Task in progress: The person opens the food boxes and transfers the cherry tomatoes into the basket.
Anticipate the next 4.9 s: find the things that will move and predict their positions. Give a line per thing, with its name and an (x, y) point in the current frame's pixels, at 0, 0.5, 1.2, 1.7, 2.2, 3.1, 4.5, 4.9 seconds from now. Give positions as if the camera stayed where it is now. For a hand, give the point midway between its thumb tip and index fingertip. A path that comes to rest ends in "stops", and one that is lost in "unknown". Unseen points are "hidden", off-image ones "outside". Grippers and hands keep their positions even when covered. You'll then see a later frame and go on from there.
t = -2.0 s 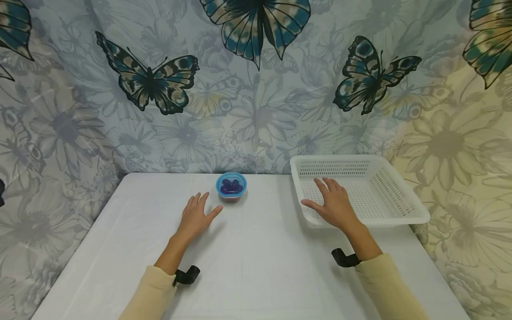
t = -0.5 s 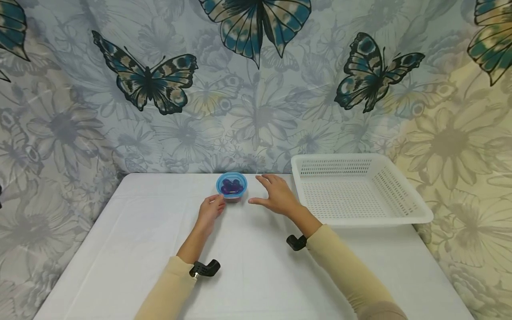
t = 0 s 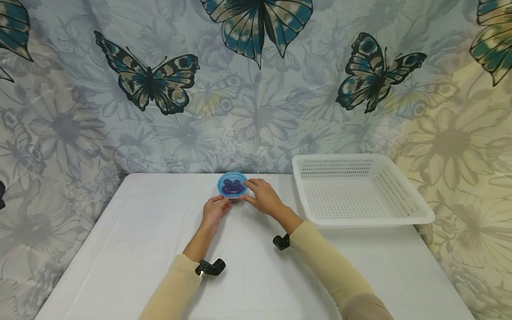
right hand: (248, 191) (247, 195) (246, 196) (246, 195) (247, 195) (245, 195) (249, 182) (253, 177)

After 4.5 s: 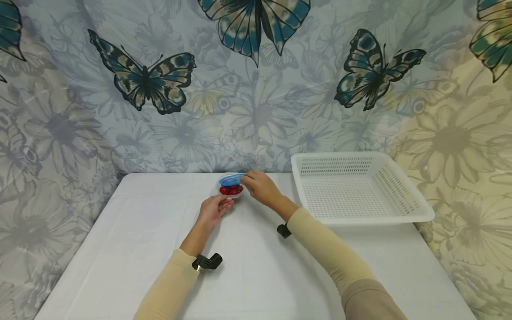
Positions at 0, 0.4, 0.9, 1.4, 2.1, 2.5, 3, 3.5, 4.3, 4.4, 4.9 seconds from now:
blue plastic lid: (232, 180) (236, 178) (244, 182) (250, 195) (256, 209) (255, 215) (260, 218) (267, 222) stops
right hand: (248, 182) (252, 176) (259, 175) (263, 181) (265, 192) (266, 197) (272, 201) (275, 203) (278, 206) (278, 204) (269, 194)

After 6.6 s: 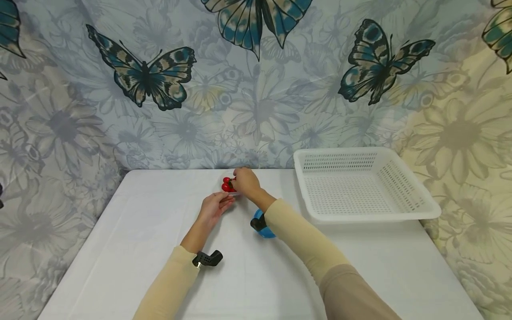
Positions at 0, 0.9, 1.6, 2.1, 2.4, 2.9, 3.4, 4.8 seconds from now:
red cherry tomato: hidden hidden (232, 177) (234, 172) (239, 168) (237, 174) stops

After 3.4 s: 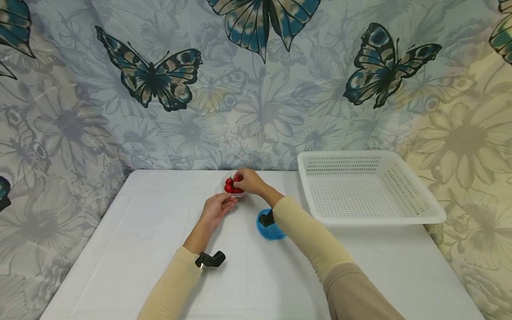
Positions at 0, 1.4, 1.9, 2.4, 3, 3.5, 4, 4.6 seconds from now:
red cherry tomato: (238, 178) (240, 178) (240, 178) (241, 169) (257, 155) (268, 152) (281, 146) (300, 150)
right hand: (241, 183) (241, 182) (242, 179) (242, 172) (259, 157) (271, 154) (285, 148) (307, 152)

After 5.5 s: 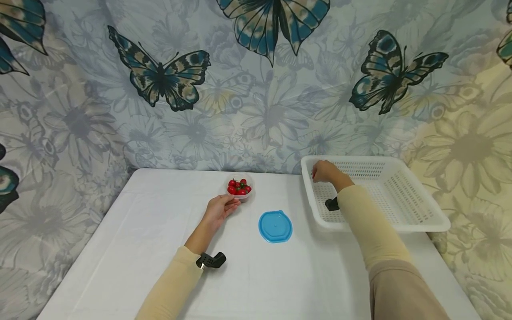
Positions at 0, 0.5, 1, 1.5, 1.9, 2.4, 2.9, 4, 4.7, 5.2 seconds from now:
red cherry tomato: (314, 176) (315, 186) stops
right hand: (323, 180) (323, 187) (325, 179) (321, 165) (301, 161) (276, 168) (257, 180) (246, 193) stops

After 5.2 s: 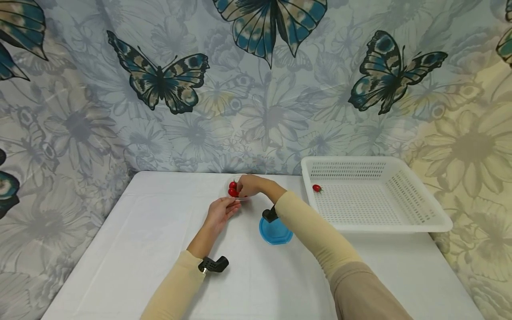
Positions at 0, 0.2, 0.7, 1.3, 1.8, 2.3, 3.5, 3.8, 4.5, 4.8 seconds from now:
red cherry tomato: hidden hidden hidden (242, 188) (245, 184) (247, 175) (269, 163) (274, 161) (292, 154) (303, 153)
right hand: (246, 196) (246, 196) (247, 195) (246, 191) (248, 186) (253, 179) (275, 166) (280, 164) (298, 158) (309, 158)

